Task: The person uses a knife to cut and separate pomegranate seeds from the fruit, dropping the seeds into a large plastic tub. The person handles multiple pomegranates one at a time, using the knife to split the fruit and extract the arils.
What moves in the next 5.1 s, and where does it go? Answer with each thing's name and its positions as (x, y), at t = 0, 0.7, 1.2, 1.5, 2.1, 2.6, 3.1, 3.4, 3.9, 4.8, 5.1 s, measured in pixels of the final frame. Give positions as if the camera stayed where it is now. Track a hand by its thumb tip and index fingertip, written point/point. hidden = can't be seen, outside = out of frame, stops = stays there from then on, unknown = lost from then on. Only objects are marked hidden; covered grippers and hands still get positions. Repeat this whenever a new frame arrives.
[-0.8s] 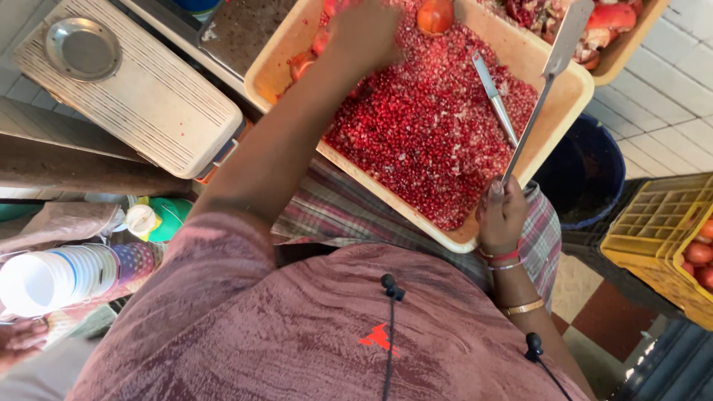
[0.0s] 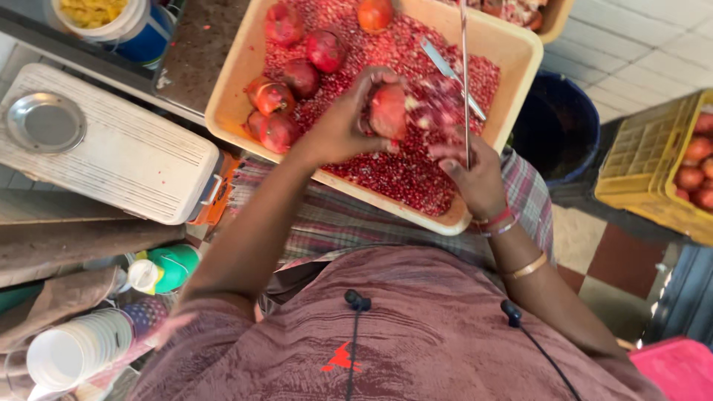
long metal spatula: (465, 67) (470, 79) (461, 85) (514, 73) (642, 184) (501, 84) (399, 106) (426, 102) (452, 92) (466, 93) (495, 90)
large red pomegranate piece: (390, 111) (395, 135) (388, 142) (326, 106) (369, 93) (425, 126) (422, 178) (431, 174) (433, 161) (422, 141) (413, 136)
small seedy pomegranate piece: (439, 120) (434, 169) (431, 181) (466, 153) (481, 117) stops
left hand: (396, 148)/(394, 76) (372, 108)/(404, 114) (370, 110)/(401, 131) (296, 81)/(336, 78) (333, 88)/(366, 79) (385, 103)/(440, 119) (420, 200)/(431, 150) (439, 195)/(431, 157) (447, 177)/(429, 140) (437, 174)/(423, 117) (440, 160)/(406, 116)
right hand: (444, 158)/(449, 132) (443, 176)/(437, 145) (444, 180)/(432, 159) (481, 157)/(474, 141) (581, 191)/(556, 194) (460, 185)/(485, 140) (423, 208)/(430, 158) (430, 201)/(446, 154) (435, 187)/(457, 142) (446, 180)/(462, 134) (447, 167)/(474, 130)

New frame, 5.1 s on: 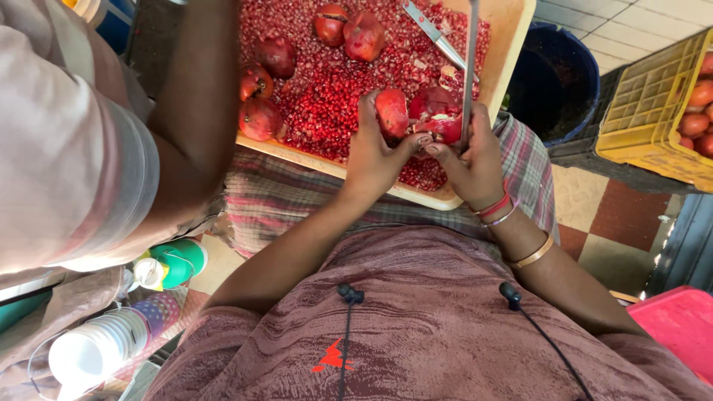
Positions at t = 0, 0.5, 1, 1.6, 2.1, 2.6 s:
long metal spatula: (471, 56) (452, 40) (424, 57) (434, 45) (434, 46) (427, 43)
large red pomegranate piece: (391, 113) (373, 115) (392, 129) stops
small red pomegranate chunk: (441, 127) (406, 150) hidden hidden hidden hidden
left hand: (421, 136)/(382, 92) (403, 131)/(381, 103) (413, 149)/(386, 119) stops
right hand: (428, 143)/(453, 100) (429, 132)/(442, 111) (424, 129)/(430, 124) (422, 127)/(430, 120) (426, 122)/(430, 118) (424, 118)/(429, 115)

